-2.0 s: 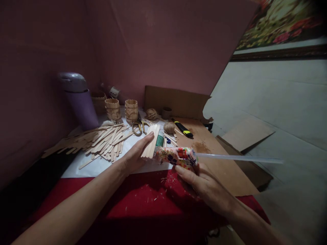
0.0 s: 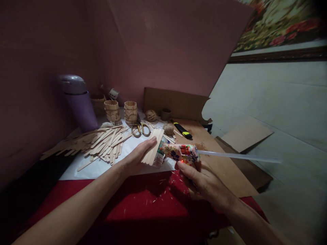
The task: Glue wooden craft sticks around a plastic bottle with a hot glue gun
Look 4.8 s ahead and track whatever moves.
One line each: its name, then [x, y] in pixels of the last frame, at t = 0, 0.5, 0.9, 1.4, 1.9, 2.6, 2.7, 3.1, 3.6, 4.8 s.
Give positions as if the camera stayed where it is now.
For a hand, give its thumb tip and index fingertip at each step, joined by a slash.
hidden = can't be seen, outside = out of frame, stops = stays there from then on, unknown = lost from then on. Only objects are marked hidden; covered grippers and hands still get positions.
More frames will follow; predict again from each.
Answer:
floral hot glue gun: [183, 154] [185, 151] [185, 151] [187, 149] [189, 147] stops
right hand: [178, 160]/[187, 177] [178, 161]/[182, 176] [179, 161]/[183, 174] [180, 156]/[175, 165] [182, 155]/[175, 162] [183, 154]/[181, 164] [183, 155]/[180, 163] [183, 158]/[180, 164] [183, 153]/[181, 164] [182, 155]/[181, 166]

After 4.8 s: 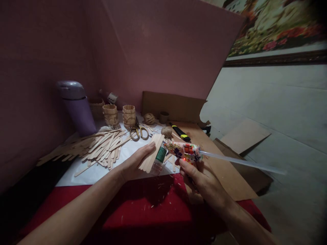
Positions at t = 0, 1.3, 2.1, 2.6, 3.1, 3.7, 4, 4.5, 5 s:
plastic bottle covered with craft sticks: [155, 154] [141, 140] [146, 143] [149, 145] [151, 147] stops
floral hot glue gun: [186, 152] [200, 154] [201, 157] stops
wooden craft stick: hidden hidden [162, 151] [160, 142] [159, 148] stops
left hand: [157, 143]/[163, 153] [139, 131]/[147, 134] unknown
right hand: [179, 159]/[178, 170] [201, 156]/[200, 153] [163, 147]/[162, 142] [162, 129]/[164, 123] [162, 133]/[163, 129] [160, 135]/[162, 131] stops

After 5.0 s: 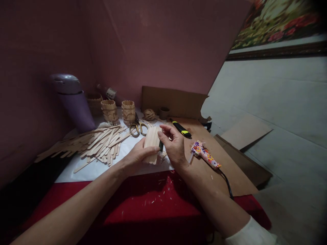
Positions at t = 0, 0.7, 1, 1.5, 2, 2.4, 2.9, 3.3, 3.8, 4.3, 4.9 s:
plastic bottle covered with craft sticks: [152, 144] [148, 138] [146, 138] [144, 136] [143, 137] [143, 135] [144, 136] [146, 137] [138, 131] [139, 137] [140, 137]
wooden craft stick: [156, 145] [151, 137] [149, 136] [147, 134] [146, 135] [147, 134] [149, 134] [151, 135] hidden hidden hidden
left hand: [162, 147]/[159, 139] [156, 139]/[152, 136] [153, 137]/[153, 135] [151, 135]/[150, 135] [150, 135]/[149, 135] [152, 135]/[148, 133] [153, 137]/[148, 132] [153, 137]/[148, 131] [144, 130]/[137, 124] [148, 139]/[136, 127] [148, 140]/[136, 128]
right hand: [160, 131]/[160, 126] [159, 144]/[152, 141] [160, 143]/[154, 137] [155, 148]/[148, 142] [150, 148]/[149, 146] [151, 148]/[148, 147] [158, 144]/[153, 138] [158, 144]/[150, 137] [168, 132]/[160, 133] [169, 131]/[161, 133] [170, 131]/[162, 134]

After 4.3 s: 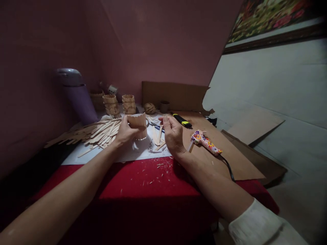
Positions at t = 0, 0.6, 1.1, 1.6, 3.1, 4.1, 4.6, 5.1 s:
right hand: [165, 116]/[158, 120] [166, 115]/[158, 120] [164, 115]/[158, 121] [157, 120]/[151, 121] [147, 127]/[136, 116] [148, 127]/[143, 110] [137, 144]/[141, 111] [137, 141]/[142, 113]

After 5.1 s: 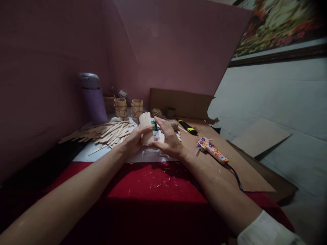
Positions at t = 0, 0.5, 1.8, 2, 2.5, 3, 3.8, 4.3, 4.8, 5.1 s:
plastic bottle covered with craft sticks: [148, 129] [145, 128] [146, 129] [144, 124] [146, 124] [152, 122] [152, 124] [150, 127] [153, 131] [153, 131]
floral hot glue gun: [209, 148] [209, 148] [209, 148] [209, 148] [208, 146] [217, 138] [181, 123] [179, 133] [175, 138] [174, 138]
left hand: [155, 127]/[156, 124] [156, 130]/[148, 122] [157, 132]/[149, 123] [153, 123]/[149, 121] [149, 119]/[151, 120] [159, 131]/[150, 116] [155, 133]/[144, 113] [151, 121]/[155, 123] [157, 126]/[163, 129] unknown
right hand: [147, 143]/[152, 116] [153, 132]/[160, 113] [171, 123]/[171, 126] [174, 120]/[173, 126] [207, 148]/[209, 146] [213, 141]/[213, 144] [177, 132]/[177, 143] [177, 140]/[181, 157] [173, 144]/[182, 161] [172, 145]/[181, 161]

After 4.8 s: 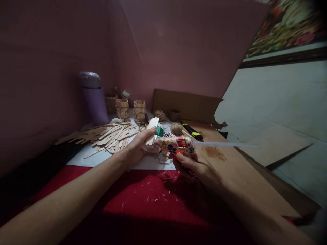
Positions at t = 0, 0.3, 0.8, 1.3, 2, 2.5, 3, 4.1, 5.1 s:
floral hot glue gun: [177, 146] [176, 145] [175, 146] [175, 146] [175, 145] [177, 145] [178, 143] [181, 139] [184, 137]
right hand: [175, 152]/[184, 173] [174, 153]/[183, 172] [174, 153]/[183, 172] [174, 153]/[184, 172] [173, 152]/[185, 172] [174, 151]/[185, 171] [175, 149]/[183, 170] [178, 145]/[180, 163] [181, 142]/[178, 154]

